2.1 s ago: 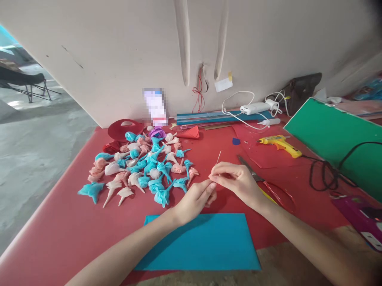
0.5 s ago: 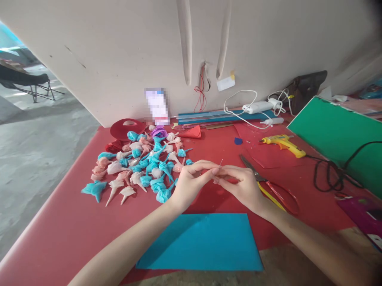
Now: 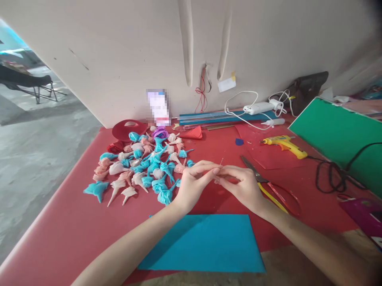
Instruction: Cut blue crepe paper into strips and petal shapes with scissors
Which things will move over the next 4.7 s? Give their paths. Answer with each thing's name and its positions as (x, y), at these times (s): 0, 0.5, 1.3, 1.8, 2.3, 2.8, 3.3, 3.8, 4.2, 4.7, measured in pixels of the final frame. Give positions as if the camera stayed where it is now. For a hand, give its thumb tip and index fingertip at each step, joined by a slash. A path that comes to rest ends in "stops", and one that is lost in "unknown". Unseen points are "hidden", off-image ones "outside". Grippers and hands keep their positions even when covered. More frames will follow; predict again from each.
thin wooden stick: (220, 164) (220, 163) (224, 167) (201, 150) (218, 161) (216, 157) (220, 160) (221, 164) (221, 164) (222, 169)
scissors with yellow and red handles: (267, 184) (267, 184) (267, 184) (261, 182) (266, 179) (261, 185) (246, 191) stops
left hand: (219, 169)/(224, 170) (219, 168)/(223, 171) (221, 172)/(229, 177) (202, 152)/(207, 160) (216, 164)/(224, 172) (215, 161)/(222, 168) (217, 167)/(225, 171) (219, 168)/(227, 174) (219, 169)/(227, 175) (221, 173)/(222, 182)
right hand: (215, 176)/(212, 179) (215, 175)/(211, 177) (215, 180)/(212, 185) (268, 198)/(265, 190) (268, 192)/(267, 178) (251, 198)/(240, 181) (238, 203)/(230, 189) (239, 203)/(231, 194) (239, 199)/(231, 196) (243, 203)/(238, 201)

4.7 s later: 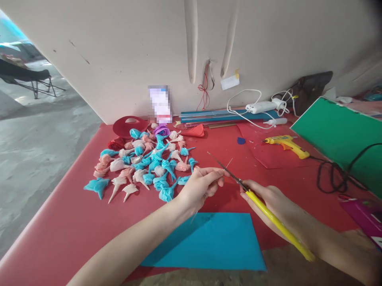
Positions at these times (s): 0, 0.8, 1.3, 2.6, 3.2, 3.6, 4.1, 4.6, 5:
scissors with yellow and red handles: (248, 192) (246, 180) (254, 159) stops
blue paper flower: (166, 193) (166, 193) (166, 193) (167, 192) (160, 184) (163, 185) (142, 138) hidden hidden
left hand: (224, 171)/(225, 180) (223, 172)/(225, 178) (223, 166)/(227, 171) (166, 192)/(171, 186) (155, 159)/(156, 155) (162, 188)/(167, 178) (150, 140)/(146, 131) (160, 167)/(163, 158) (163, 169)/(162, 166)
right hand: (245, 201)/(240, 200) (239, 183)/(241, 191) (258, 165)/(256, 159) (196, 174)/(198, 174) (174, 138)/(182, 138) (181, 158)/(186, 157) (190, 158)/(191, 156) (163, 143)/(163, 129) (180, 172)/(183, 171)

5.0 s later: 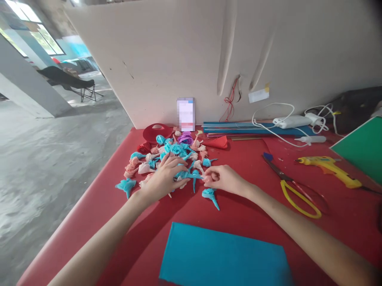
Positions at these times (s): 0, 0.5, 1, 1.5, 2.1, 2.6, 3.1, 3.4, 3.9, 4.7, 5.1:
blue paper flower: (209, 195) (209, 195) (209, 195) (208, 195) (191, 147) (181, 149) hidden hidden hidden hidden hidden
pale pink paper flower: (154, 194) (154, 194) (154, 194) (154, 193) (154, 199) (154, 199) (156, 201) (137, 173) hidden hidden hidden
pale pink paper flower: (181, 181) (181, 181) (181, 181) (181, 181) (181, 181) (181, 181) (181, 183) (164, 150) hidden hidden hidden
salmon pink paper flower: (208, 179) (205, 170) hidden hidden hidden hidden hidden hidden hidden hidden hidden
blue paper flower: (195, 176) (195, 176) (195, 176) (195, 176) (195, 176) (195, 176) (195, 176) (195, 176) (192, 177) (170, 156) hidden
left hand: (187, 177)/(186, 174) (169, 135)/(165, 142) (157, 171)/(160, 170) (162, 188)/(164, 187) (159, 152)/(158, 148) (154, 200)/(161, 198) (156, 203)/(166, 203) (141, 176)/(146, 173) (147, 154)/(147, 147) (130, 185)/(127, 172) (126, 186)/(131, 177)
right hand: (204, 183)/(206, 182) (204, 171)/(205, 170) (180, 141)/(183, 141) (213, 201)/(210, 196) (187, 154)/(193, 146) (179, 152)/(180, 144) (183, 186)/(179, 186) (164, 152)/(164, 151) (191, 165)/(187, 167) (172, 161)/(177, 157) (171, 173)/(170, 171)

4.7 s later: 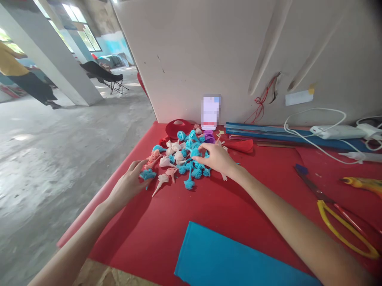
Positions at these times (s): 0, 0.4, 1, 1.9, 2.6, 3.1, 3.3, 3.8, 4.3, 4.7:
wide blue paper flower: (147, 175) (148, 175) (162, 148) hidden (160, 149) stops
long-stemmed pale pink paper flower: (162, 180) (162, 180) (162, 180) (173, 145) hidden hidden hidden hidden hidden hidden
left hand: (152, 175)/(150, 163) (150, 176)/(155, 168) (155, 156)/(161, 147) (172, 146)/(178, 141) (194, 179)/(194, 173) (193, 183)/(195, 180) (182, 166)/(181, 162) (186, 168)/(186, 168) (191, 181)/(196, 176) (195, 171)/(191, 168)
right hand: (195, 159)/(199, 154) (192, 170)/(191, 168) (188, 188)/(186, 184) (201, 151)/(202, 152) (212, 175)/(214, 174) (216, 171)/(216, 174) (214, 161)/(212, 162) (218, 162)/(218, 160) (218, 158)/(216, 154) (210, 148)/(206, 144)

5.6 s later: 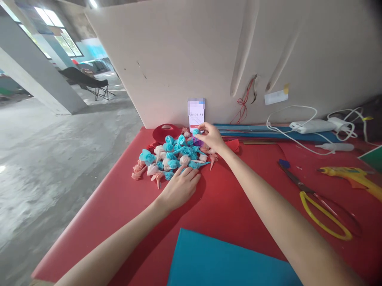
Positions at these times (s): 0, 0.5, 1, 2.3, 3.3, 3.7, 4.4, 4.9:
blue crepe paper sheet: (232, 262) (232, 262) (243, 284) (238, 253) (237, 252) (230, 245) (224, 251) (225, 243)
left hand: (194, 182)/(201, 177) (200, 190)/(208, 189) (211, 274)/(227, 265) (217, 269)/(219, 247) (218, 270)/(219, 247) (214, 268)/(216, 246) (186, 252)/(199, 253) (204, 268)/(218, 263)
right hand: (193, 132)/(194, 128) (197, 144)/(197, 138) (253, 202)/(248, 209) (197, 139)/(197, 135) (191, 148)/(190, 137) (236, 193)/(229, 189) (220, 256)/(216, 240) (249, 242)/(251, 250)

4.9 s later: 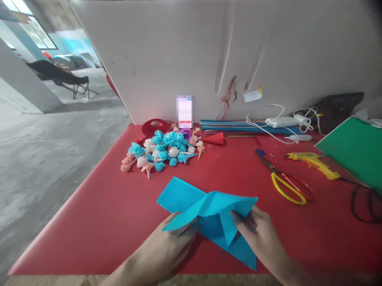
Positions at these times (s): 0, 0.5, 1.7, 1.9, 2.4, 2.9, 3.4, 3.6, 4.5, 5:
blue crepe paper sheet: (210, 216) (212, 212) (203, 218) (205, 218) (206, 216) (209, 210) (205, 204) (205, 211) stops
stack of blue paper petals: hidden hidden hidden hidden hidden hidden (232, 209) (232, 209) (236, 197) (236, 202)
left hand: (192, 237)/(204, 232) (176, 228)/(170, 249) (173, 214)/(175, 218) (185, 218)/(191, 214) (212, 230)/(219, 223) (199, 190)/(205, 186) (206, 237)/(221, 235) (205, 244)/(221, 240) stops
right hand: (228, 210)/(231, 217) (234, 203)/(227, 196) unknown

